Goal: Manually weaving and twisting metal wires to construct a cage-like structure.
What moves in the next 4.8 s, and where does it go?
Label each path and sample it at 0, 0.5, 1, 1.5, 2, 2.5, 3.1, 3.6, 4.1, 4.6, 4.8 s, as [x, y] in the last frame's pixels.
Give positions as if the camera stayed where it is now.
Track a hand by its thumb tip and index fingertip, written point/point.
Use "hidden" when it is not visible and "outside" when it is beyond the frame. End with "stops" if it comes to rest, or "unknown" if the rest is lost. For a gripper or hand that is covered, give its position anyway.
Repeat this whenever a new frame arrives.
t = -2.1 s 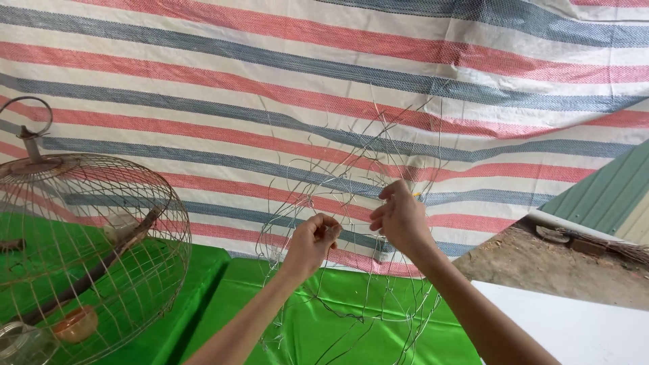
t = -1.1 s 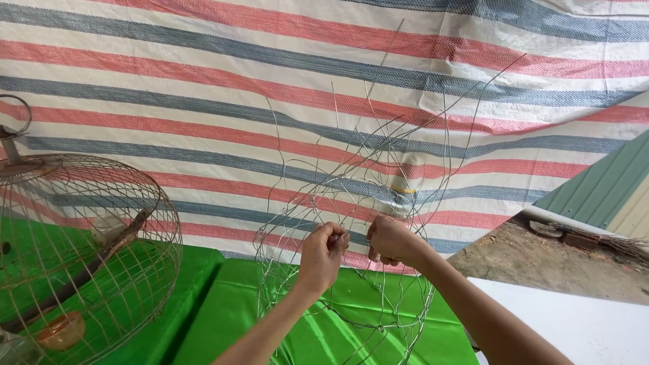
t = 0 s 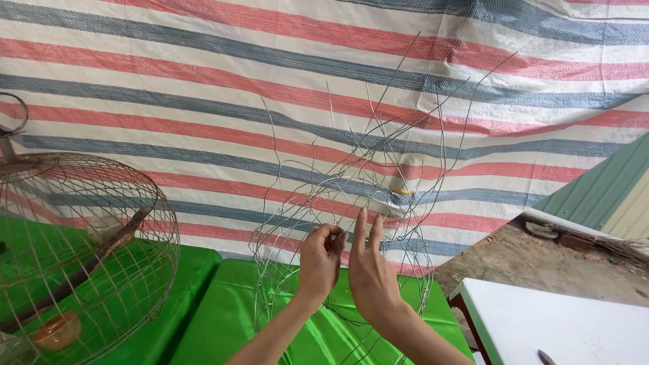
left hand: [345, 235]/[346, 237] [340, 233]/[342, 235] [342, 231]/[342, 233] [343, 235]/[345, 234] [349, 239]/[353, 237] [348, 236]/[350, 237] [349, 236]/[349, 237] [336, 246]/[346, 236] [332, 241]/[344, 230] [351, 243]/[348, 233] [346, 245]/[343, 231]
right hand: [370, 277]/[363, 211] [354, 288]/[338, 246] [337, 316]/[321, 293] [373, 229]/[373, 220] [298, 269]/[293, 280] [375, 272]/[359, 239] [350, 263]/[356, 257] [360, 231]/[361, 240] [350, 223]/[354, 227] [341, 224]/[351, 238] [339, 230]/[353, 238]

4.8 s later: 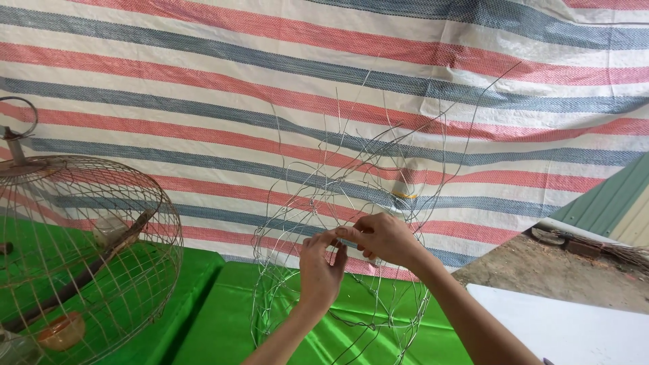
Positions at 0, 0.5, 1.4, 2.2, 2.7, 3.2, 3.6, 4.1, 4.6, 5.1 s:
left hand: [346, 249]/[344, 235] [333, 278]/[331, 258] [334, 279]/[333, 257] [335, 278]/[334, 256] [326, 293]/[328, 260] [324, 290]/[325, 260] [303, 243]/[306, 228] [336, 203]/[331, 203] [354, 188]/[353, 188] [354, 191]/[351, 188]
right hand: [339, 234]/[354, 242] [348, 242]/[344, 239] [343, 238]/[342, 229] [343, 226]/[347, 242] [353, 235]/[349, 239] [348, 231]/[358, 247] [355, 241]/[353, 243] [346, 232]/[343, 229] stops

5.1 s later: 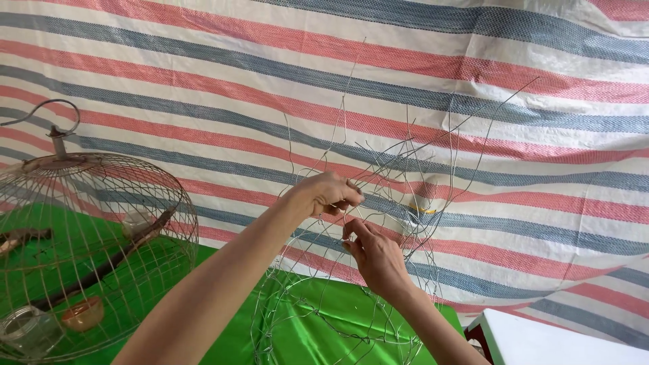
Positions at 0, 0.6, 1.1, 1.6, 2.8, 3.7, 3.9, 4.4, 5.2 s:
left hand: [359, 203]/[358, 199] [359, 202]/[358, 200] [369, 171]/[367, 186] [354, 232]/[355, 230] [338, 246]/[345, 238] [275, 243]/[292, 230] [261, 250]/[256, 238] [274, 274]/[264, 259] [278, 267]/[255, 250]
right hand: [346, 242]/[345, 236] [349, 238]/[344, 245] [357, 236]/[350, 242] [362, 237]/[353, 241] [353, 252]/[353, 240] [451, 243]/[440, 236] [457, 250]/[458, 233] [415, 246]/[414, 235] [446, 286]/[445, 270]

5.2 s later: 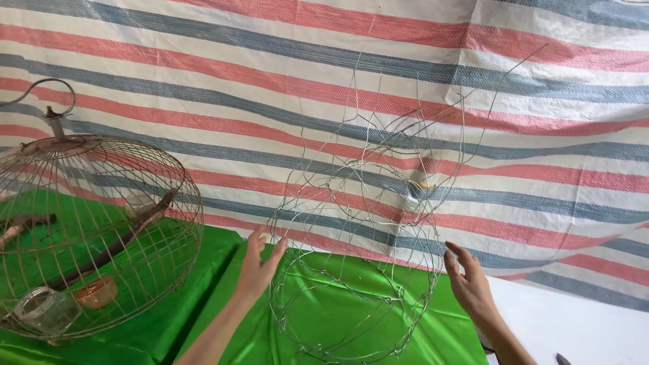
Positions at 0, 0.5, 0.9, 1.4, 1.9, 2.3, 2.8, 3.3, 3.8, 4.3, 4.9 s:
unfinished silver wire cage frame: [356, 233] [356, 232] [354, 229] [352, 231] [351, 233] [351, 232] [351, 233] [353, 231] [357, 227] [354, 231] [357, 220]
left hand: [286, 242]/[262, 226] [268, 292]/[270, 288] [277, 311]/[277, 299] [272, 298]/[278, 304] [273, 308]/[279, 306] [273, 310]/[278, 309] [271, 307]/[278, 311] [284, 256]/[271, 237] [278, 228]/[277, 222] [356, 217]/[359, 216] [362, 215]/[357, 224]
right hand: [447, 255]/[446, 241] [418, 330]/[426, 315] [394, 335]/[406, 320] [402, 331]/[398, 322] [456, 300]/[454, 303] [428, 246]/[438, 231] [431, 231]/[435, 227] [434, 237]/[437, 225] [467, 218]/[457, 205] [370, 216]/[369, 223] [369, 214]/[371, 226]

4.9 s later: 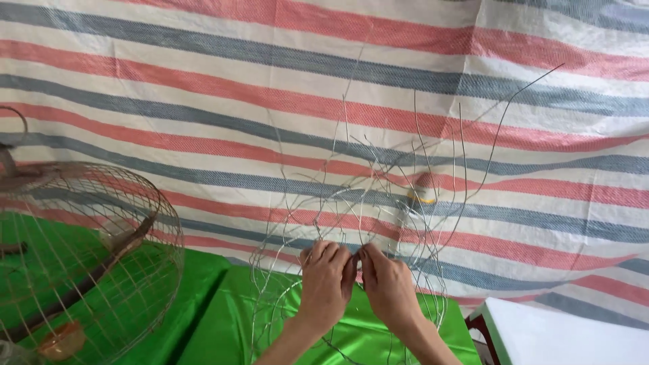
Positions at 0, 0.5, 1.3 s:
unfinished silver wire cage frame: [350, 264] [347, 267] [348, 277]
left hand: [356, 259]/[350, 268] [355, 265]/[348, 277] [345, 303]/[338, 261]
right hand: [364, 255]/[366, 270] [362, 261]/[364, 275] [423, 276]/[406, 262]

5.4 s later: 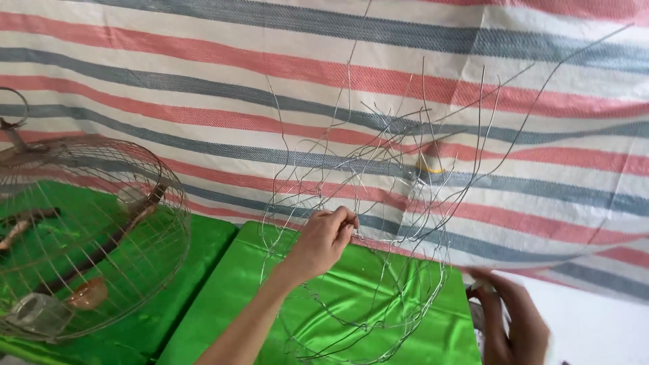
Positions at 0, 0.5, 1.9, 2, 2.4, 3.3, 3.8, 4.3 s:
unfinished silver wire cage frame: [359, 225] [342, 224] [339, 224] [341, 224] [344, 225] [339, 225] stops
left hand: [351, 231]/[356, 231] [344, 234]/[346, 215] [327, 232]/[333, 227] [335, 239]/[342, 232] [330, 234]/[339, 233] [332, 224]/[342, 216] [333, 226]/[336, 220] [328, 230]/[337, 223]
right hand: [458, 276]/[441, 258] [343, 205]/[338, 200] [351, 219]/[347, 228] [352, 218]/[349, 229] [348, 224]/[349, 233] [346, 212]/[352, 202] [334, 196]/[374, 174] [334, 194]/[364, 157]

